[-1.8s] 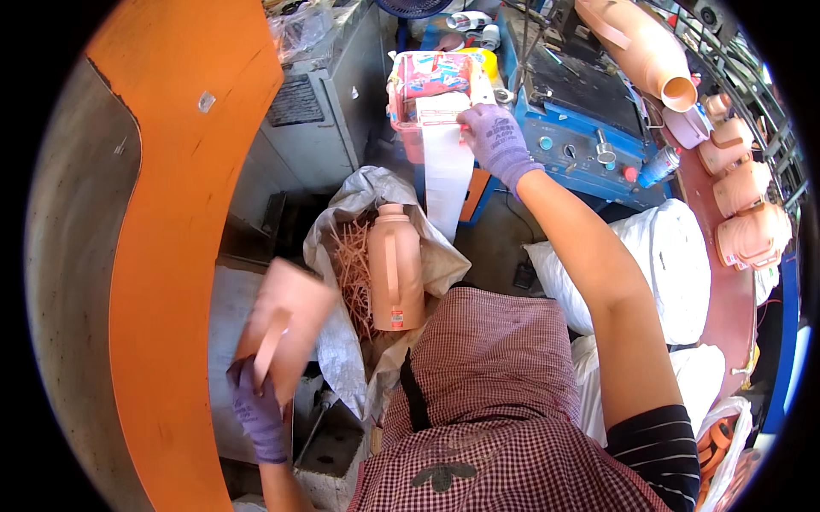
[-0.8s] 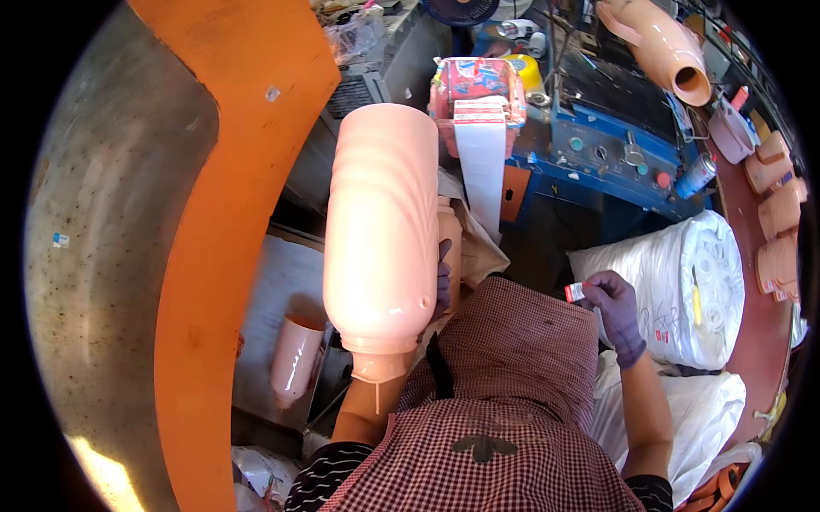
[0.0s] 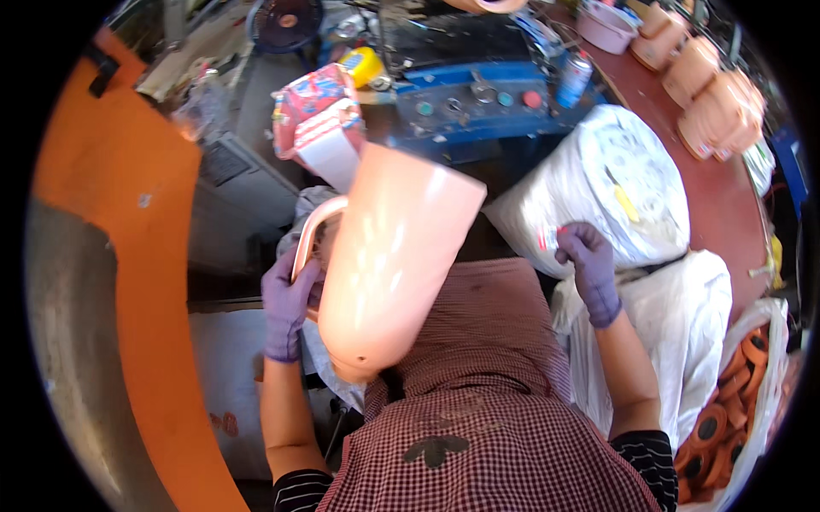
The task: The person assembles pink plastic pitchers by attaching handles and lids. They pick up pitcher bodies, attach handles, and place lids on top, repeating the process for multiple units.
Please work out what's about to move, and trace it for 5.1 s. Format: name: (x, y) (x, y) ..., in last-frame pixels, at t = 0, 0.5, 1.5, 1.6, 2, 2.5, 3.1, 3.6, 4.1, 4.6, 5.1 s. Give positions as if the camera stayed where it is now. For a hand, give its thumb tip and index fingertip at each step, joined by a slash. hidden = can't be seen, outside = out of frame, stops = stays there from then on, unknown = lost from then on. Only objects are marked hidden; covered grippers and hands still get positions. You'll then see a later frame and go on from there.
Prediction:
pink plastic pitcher body: (391, 262) (407, 304) (414, 298) (409, 286) (376, 276) (422, 328) (407, 335) (419, 325) (394, 328) (432, 270) (460, 260)
red and white label sticker: (560, 234) (462, 275) (450, 300) (452, 311) hidden hidden hidden hidden hidden hidden hidden
pink plastic sprue: (318, 397) (309, 371) (239, 276) (231, 263) (201, 203) (364, 347) (406, 317) (439, 302) (332, 230) hidden hidden
left hand: (320, 266)/(316, 251) (386, 334)/(384, 303) (360, 335)/(340, 298) (287, 319)/(288, 301) (244, 244)/(256, 196) (395, 405)/(431, 244) (411, 369)/(388, 214) (444, 337)/(400, 208) (422, 380)/(336, 246) (421, 288)/(383, 203) (476, 284)/(437, 202)
right hand: (561, 236)/(560, 233) (475, 273)/(475, 269) (449, 293)/(449, 293) (452, 307)/(449, 305) (529, 285)/(521, 256) (405, 358)/(390, 343) (465, 355)/(441, 319) (495, 269)/(488, 257) (383, 233)/(388, 211) (656, 214)/(652, 208) (621, 180)/(609, 177)

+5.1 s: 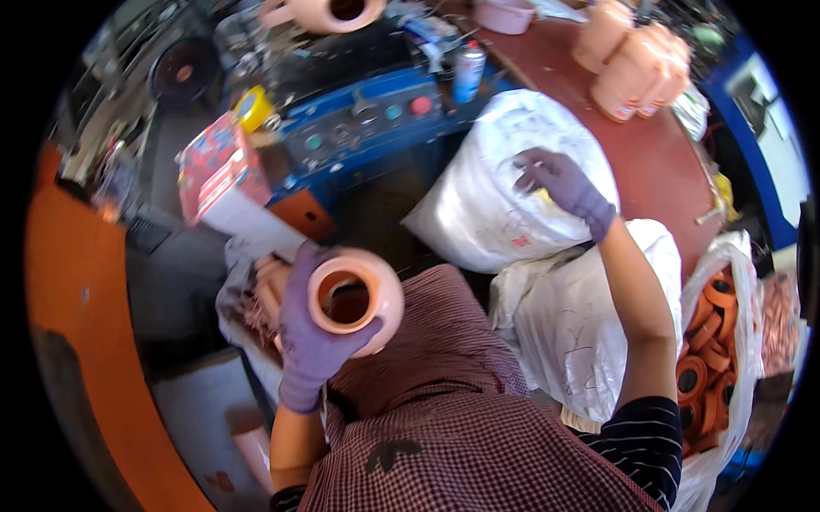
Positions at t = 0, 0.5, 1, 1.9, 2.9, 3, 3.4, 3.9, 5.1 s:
pink plastic pitcher body: (355, 301) (303, 323) (324, 322) (289, 326) outside outside outside outside outside
pink plastic pitcher body: (331, 13) (331, 13) (331, 13) outside (501, 314) (505, 318) (527, 325) (526, 302) (539, 309)
translucent white sealing ring: (515, 169) (324, 271) (356, 324) hidden hidden hidden hidden hidden hidden
left hand: (378, 319)/(319, 250) (345, 333)/(276, 288) (395, 341)/(324, 277) (297, 346)/(242, 295) (410, 68)/(386, 1) (405, 65)/(398, 8) (347, 36)/(356, 2) (344, 35)/(358, 2) (369, 35)/outside
right hand: (528, 169)/(515, 168) (352, 289)/(337, 278) (371, 350)/(351, 340) (323, 41)/outside (504, 320)/(513, 257) (508, 325)/(518, 260) (535, 335)/(544, 261) (535, 309)/(536, 246) (528, 314)/(544, 256)

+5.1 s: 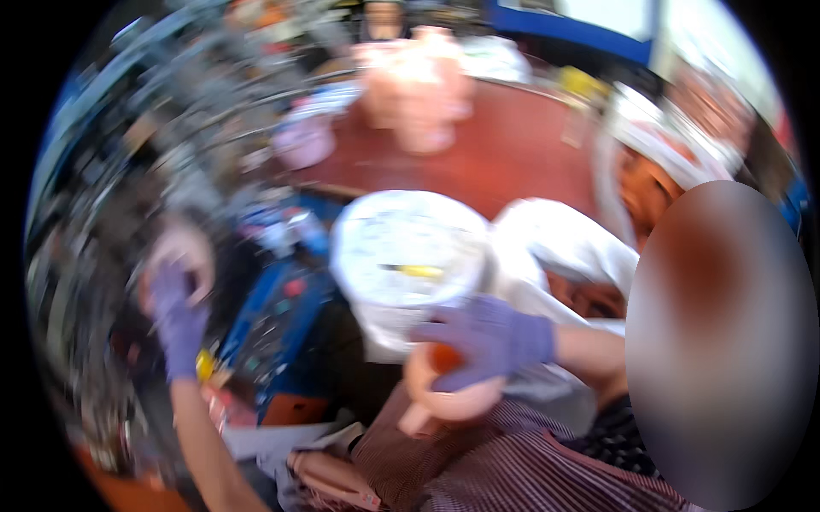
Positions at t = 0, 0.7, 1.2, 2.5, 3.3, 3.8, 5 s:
pink plastic pitcher body: (451, 380) (416, 420) (347, 426) (374, 446) (383, 450) (396, 440) (318, 494)
round orange pitcher base cap: hidden hidden hidden (361, 393) (468, 412) (476, 404) (367, 476)
orange U-shaped carry handle: hidden hidden hidden hidden hidden (573, 275) (311, 379)
left hand: (223, 275)/(211, 245) (370, 448)/(328, 399) (292, 472)/(285, 461) (338, 508)/(341, 492) (286, 470)/(255, 450) (338, 473)/(276, 423) (338, 442)/(334, 424)
right hand: (446, 389)/(428, 342) (660, 264)/(666, 256) (680, 205)/(682, 194) (404, 425)/(367, 392) (554, 282)/(548, 273) (597, 278)/(599, 270) (383, 371)/(392, 381)

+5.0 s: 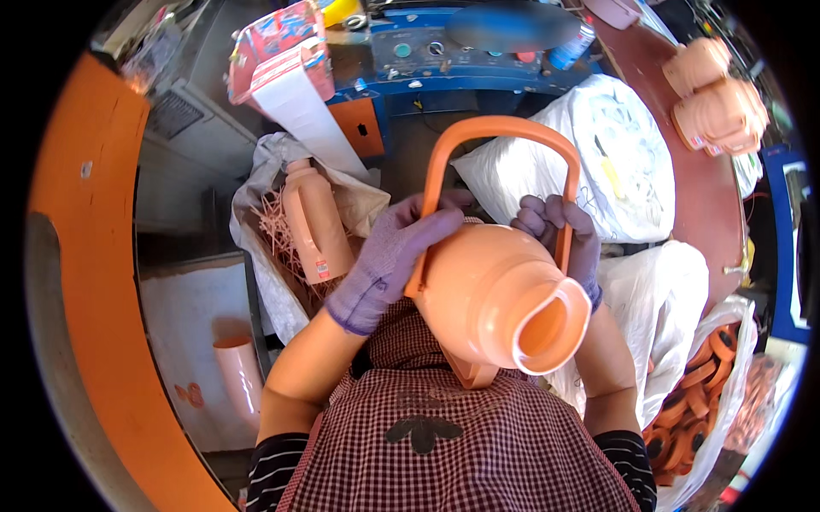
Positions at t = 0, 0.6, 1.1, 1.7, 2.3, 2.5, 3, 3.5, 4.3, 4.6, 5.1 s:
pink plastic pitcher body: (493, 301) (510, 279) (738, 168) (707, 135) (720, 106) stops
pink plastic pitcher body: hidden hidden hidden (243, 378) (237, 379) (244, 378) (189, 321) (313, 258) (338, 232) (366, 231) (387, 234)
round orange pitcher base cap: (416, 275) (403, 256) (683, 89) hidden hidden hidden hidden hidden hidden hidden hidden
orange U-shaped carry handle: (500, 128) (483, 108) (701, 234) hidden hidden hidden hidden hidden hidden hidden hidden
left hand: (450, 214)/(450, 190) (412, 184)/(437, 185) (462, 92)/(462, 85) (284, 329)/(282, 334) (256, 350)/(250, 341) (259, 359)/(250, 358) (232, 356)/(216, 359) (358, 280)/(341, 221) (352, 259)/(321, 210) (363, 262)/(331, 209) (373, 267)/(343, 212)
right hand: (568, 210)/(559, 226) (551, 206)/(536, 209) (710, 241)/(718, 234) (700, 153)/(704, 161) (689, 127)/(688, 124) (632, 91)/(629, 83) (292, 84)/(288, 75) (289, 91)/(285, 80) (419, 191)/(421, 190) (421, 200)/(424, 199) (428, 202)/(446, 189)

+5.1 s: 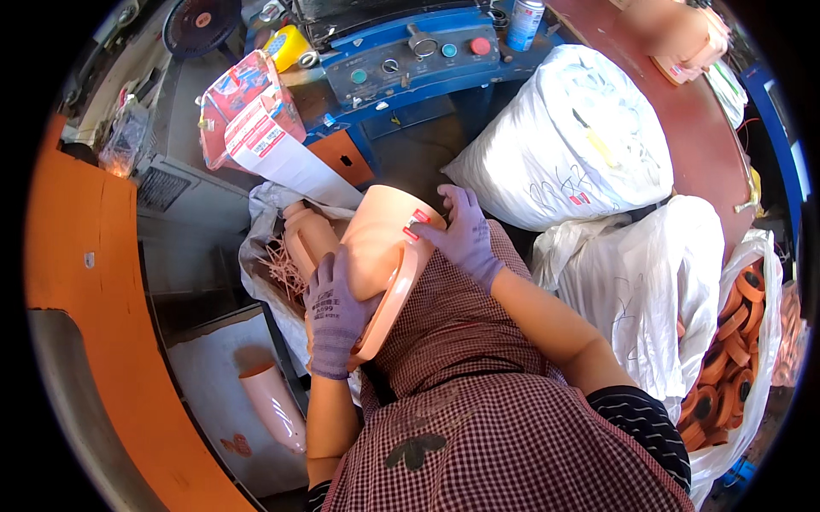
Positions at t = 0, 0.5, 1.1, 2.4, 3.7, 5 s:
pink plastic pitcher body: (382, 262) (401, 237) (290, 375) (184, 302) (342, 299) (273, 256)
red and white label sticker: (416, 225) (432, 268) hidden hidden hidden hidden
translucent white sealing ring: hidden hidden hidden (584, 122) (415, 277) hidden
left hand: (382, 294)/(341, 247) (259, 315)/(267, 299) (301, 353)/(268, 200) (139, 350)/(71, 306) (453, 293)/(392, 223) (298, 287)/(175, 221)
right hand: (422, 218)/(436, 201) (441, 277)/(436, 269) (370, 344)/(322, 328) (584, 121)/(586, 117) (437, 305)/(413, 294) (475, 9)/outside

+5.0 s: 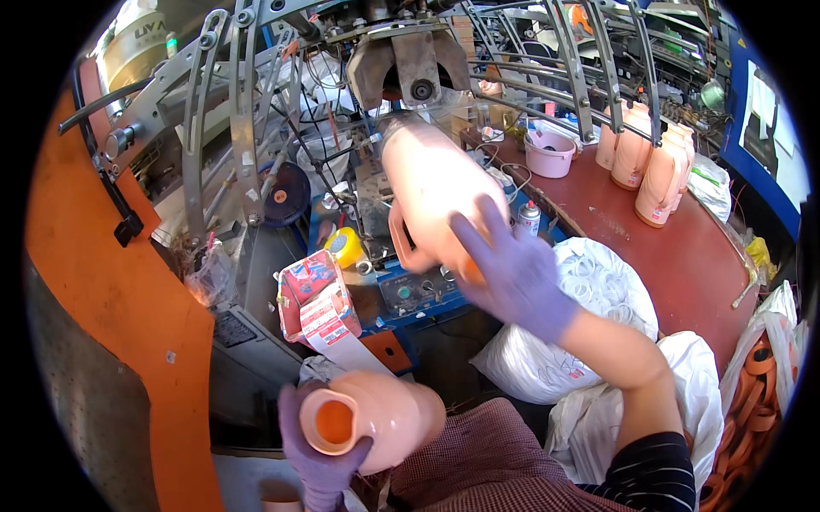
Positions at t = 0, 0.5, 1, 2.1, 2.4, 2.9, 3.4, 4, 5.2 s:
pink plastic pitcher body: (442, 192) (554, 430) (565, 442) (569, 423) (570, 420) (578, 412) (580, 387) (607, 416) (478, 415)
pink plastic pitcher body: (374, 420) (440, 195) (417, 154) (419, 153) (420, 153) (425, 154) (427, 151) (429, 173) (429, 173)
left hand: (366, 439)/(286, 383) (471, 257)/(428, 210) (440, 197)/(445, 171) unknown
right hand: (475, 271)/(460, 220) (552, 421)/(559, 373) (563, 430)/(577, 381) (570, 412)/(582, 366) (569, 409)/(581, 365) (571, 403)/(581, 361) (564, 384)/(570, 346) (574, 400)/(584, 358) (592, 369)/(599, 329)

